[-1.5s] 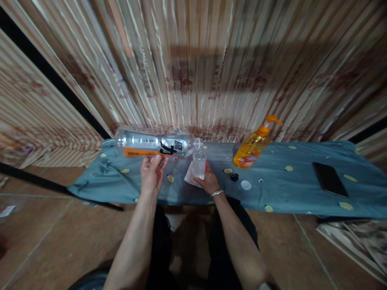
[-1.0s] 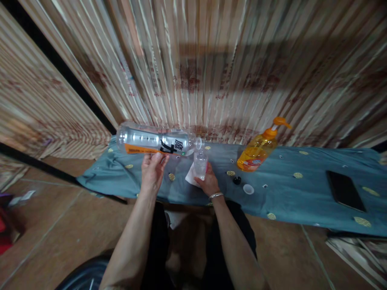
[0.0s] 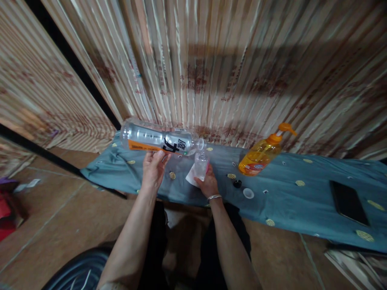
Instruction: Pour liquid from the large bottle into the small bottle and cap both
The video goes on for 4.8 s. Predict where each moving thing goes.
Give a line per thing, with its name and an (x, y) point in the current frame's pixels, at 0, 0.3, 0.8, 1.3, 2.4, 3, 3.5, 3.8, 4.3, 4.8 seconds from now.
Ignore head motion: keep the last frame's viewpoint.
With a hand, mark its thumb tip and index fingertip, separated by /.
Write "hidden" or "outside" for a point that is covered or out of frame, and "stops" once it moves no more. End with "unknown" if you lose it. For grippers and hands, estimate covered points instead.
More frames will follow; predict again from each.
left hand: (164, 152)/(157, 149) (166, 153)/(159, 149) (169, 154)/(160, 150) (169, 154)/(161, 150) (171, 154)/(162, 148) (173, 154)/(163, 149) (173, 154)/(162, 148) (174, 154)/(163, 149) (175, 154)/(163, 149) (177, 154)/(170, 151)

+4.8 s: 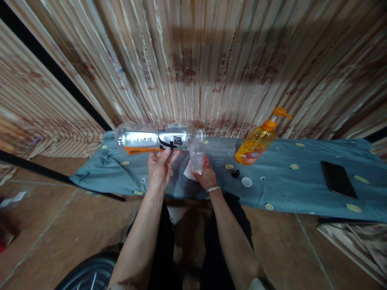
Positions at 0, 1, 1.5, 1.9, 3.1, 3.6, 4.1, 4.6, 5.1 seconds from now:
large clear plastic bottle with silver and orange label: (158, 139) (149, 142) (148, 140) (148, 137) (149, 135) (148, 135) stops
left hand: (171, 149)/(163, 147) (153, 149)/(155, 150) (158, 147)/(156, 148) (158, 145)/(156, 145) (157, 143)/(156, 146) stops

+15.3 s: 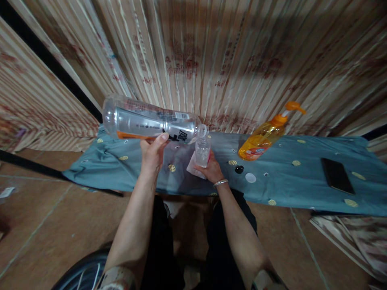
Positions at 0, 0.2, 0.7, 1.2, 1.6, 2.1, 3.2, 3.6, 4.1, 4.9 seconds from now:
left hand: (169, 134)/(162, 134) (168, 134)/(162, 135) (168, 134)/(162, 135) (168, 134)/(162, 134) (169, 133)/(162, 134) (169, 133)/(162, 133) (170, 133)/(163, 131) (170, 133)/(163, 131) (171, 132)/(164, 131) (173, 132)/(162, 122)

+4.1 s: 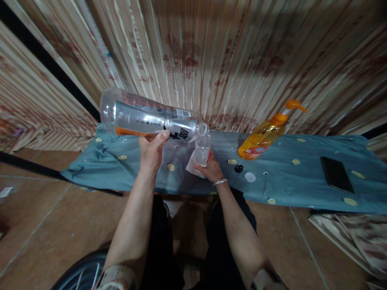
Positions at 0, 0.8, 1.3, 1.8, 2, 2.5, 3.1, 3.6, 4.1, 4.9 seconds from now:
left hand: (169, 131)/(163, 130) (171, 131)/(160, 121) (171, 131)/(162, 126) (172, 131)/(161, 118) (172, 131)/(162, 118) (173, 131)/(162, 119) (173, 131)/(163, 118) (174, 130)/(165, 121) (175, 130)/(165, 126) (176, 131)/(166, 126)

